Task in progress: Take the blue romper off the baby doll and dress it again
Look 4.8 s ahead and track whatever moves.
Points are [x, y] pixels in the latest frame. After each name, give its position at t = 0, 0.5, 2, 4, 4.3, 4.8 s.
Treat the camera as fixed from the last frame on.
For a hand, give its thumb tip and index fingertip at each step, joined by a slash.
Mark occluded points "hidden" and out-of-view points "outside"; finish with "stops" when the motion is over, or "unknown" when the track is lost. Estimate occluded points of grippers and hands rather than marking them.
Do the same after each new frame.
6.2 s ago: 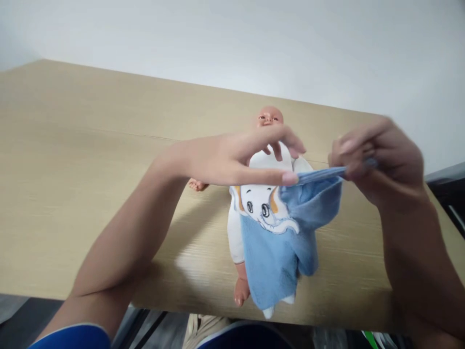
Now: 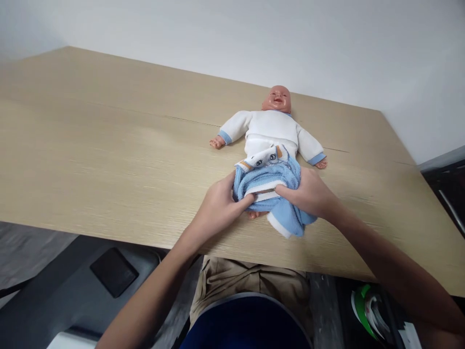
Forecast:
blue romper with elephant bib: [270, 186] [267, 206] [268, 190] [296, 191] [293, 189] [289, 193]
left hand: [252, 193]/[248, 186] [249, 216]/[236, 220] [243, 190]/[245, 166] [288, 202]/[307, 186] [299, 186]/[313, 177] [280, 205]/[305, 184]
right hand: [276, 185]/[288, 187] [269, 207]/[278, 204] [274, 194]/[270, 172] [315, 165]/[291, 166] [321, 196]/[295, 187] [315, 202]/[293, 188]

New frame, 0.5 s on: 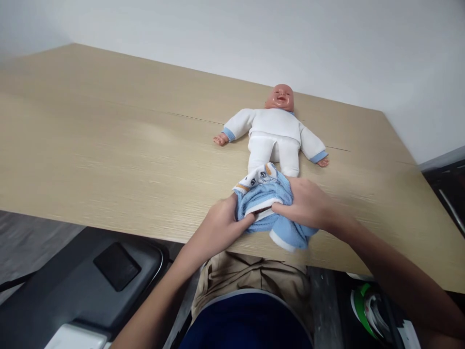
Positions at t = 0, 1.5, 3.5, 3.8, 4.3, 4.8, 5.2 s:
blue romper with elephant bib: [270, 202] [271, 186] [299, 187] [296, 184] [293, 188] [291, 187] [295, 188]
left hand: [253, 210]/[240, 215] [248, 185]/[249, 163] [292, 196]/[310, 182] [304, 180]/[316, 173] [285, 199]/[308, 181] [284, 202]/[308, 182] [298, 185]/[306, 182]
right hand: [272, 203]/[281, 200] [278, 189]/[273, 168] [319, 161]/[294, 162] [325, 191]/[298, 184] [318, 197]/[296, 184] [318, 190]/[302, 198] [326, 197]/[306, 187]

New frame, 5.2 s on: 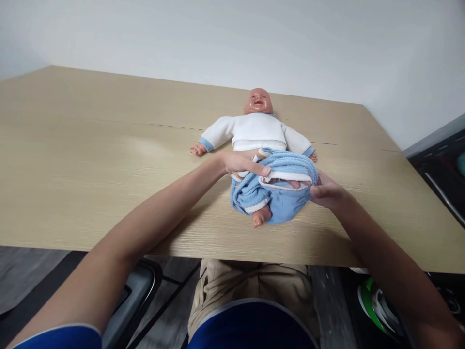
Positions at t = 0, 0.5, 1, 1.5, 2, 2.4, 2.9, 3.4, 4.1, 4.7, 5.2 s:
blue romper with elephant bib: [276, 184] [277, 188] [277, 204] [272, 211] [271, 208] [273, 191] [266, 189] [259, 185] [260, 188] [254, 165] [254, 174]
baby doll in white top: [259, 139] [259, 139] [259, 139] [259, 139] [260, 141] [259, 140] [255, 138] [255, 138] [255, 138] [255, 145] [254, 153]
left hand: [274, 180]/[289, 178] [286, 175]/[285, 178] [278, 197]/[281, 188] [270, 206]/[275, 185] [274, 203]/[279, 178] [269, 200]/[276, 177] [255, 198]/[250, 176] [231, 192]/[234, 179] [232, 174]/[240, 172] [244, 141]/[238, 125] [231, 144]/[229, 157]
right hand: [305, 189]/[289, 182] [289, 175]/[289, 173] [288, 198]/[287, 189] [288, 212]/[283, 202] [285, 215]/[286, 203] [294, 201]/[294, 187] [298, 189]/[296, 185] [284, 168]/[285, 171] [285, 167]/[287, 169] [278, 138]/[284, 138] [280, 141]/[274, 148]

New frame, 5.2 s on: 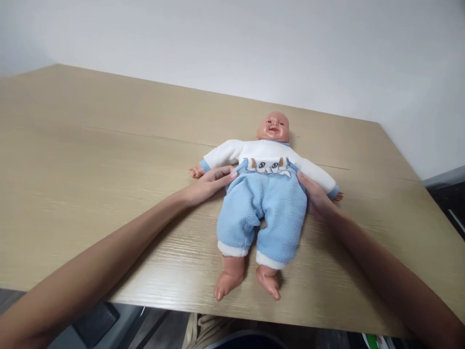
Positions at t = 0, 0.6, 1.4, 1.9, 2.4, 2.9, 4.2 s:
left hand: [240, 174]/[236, 184] [246, 161]/[237, 170] [244, 166]/[231, 175] [234, 175]/[232, 176] [234, 166]/[237, 168] [240, 161]/[231, 168] [220, 156]/[224, 153]
right hand: [294, 171]/[285, 173] [290, 167]/[286, 171] [293, 177]/[286, 179] [289, 192]/[284, 183] [292, 183]/[287, 176] [301, 184]/[300, 182] [224, 157]/[218, 156]

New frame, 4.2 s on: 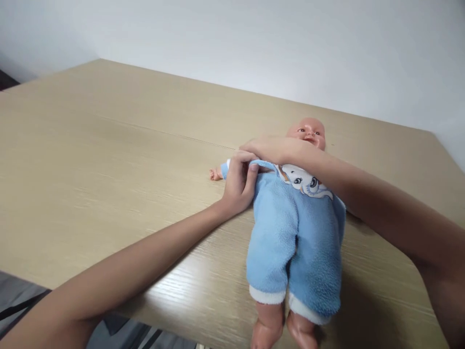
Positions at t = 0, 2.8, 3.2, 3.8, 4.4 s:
blue romper with elephant bib: [296, 233] [295, 220] [292, 218] [289, 219] [288, 219]
baby doll in white top: [299, 204] [300, 197] [296, 196] stops
right hand: [252, 163]/[247, 162] [298, 160]/[312, 157] [300, 153]/[306, 155] [349, 205]/[354, 194] [370, 210]/[380, 196]

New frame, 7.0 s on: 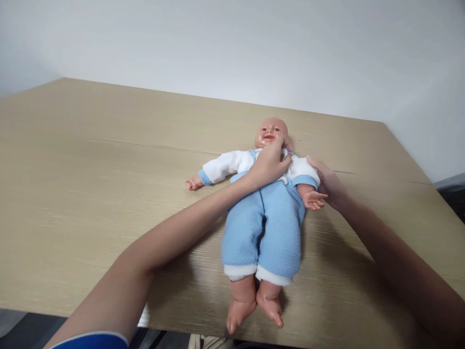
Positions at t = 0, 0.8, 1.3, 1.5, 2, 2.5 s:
left hand: [288, 156]/[289, 152] [294, 160]/[292, 155] [279, 160]/[277, 152] [249, 171]/[246, 167] [239, 174]/[236, 181] [240, 167]/[241, 165]
right hand: [304, 159]/[296, 166] [324, 191]/[329, 178] [333, 192]/[333, 179] [312, 197]/[308, 184] [301, 185]/[305, 186] [326, 190]/[328, 185]

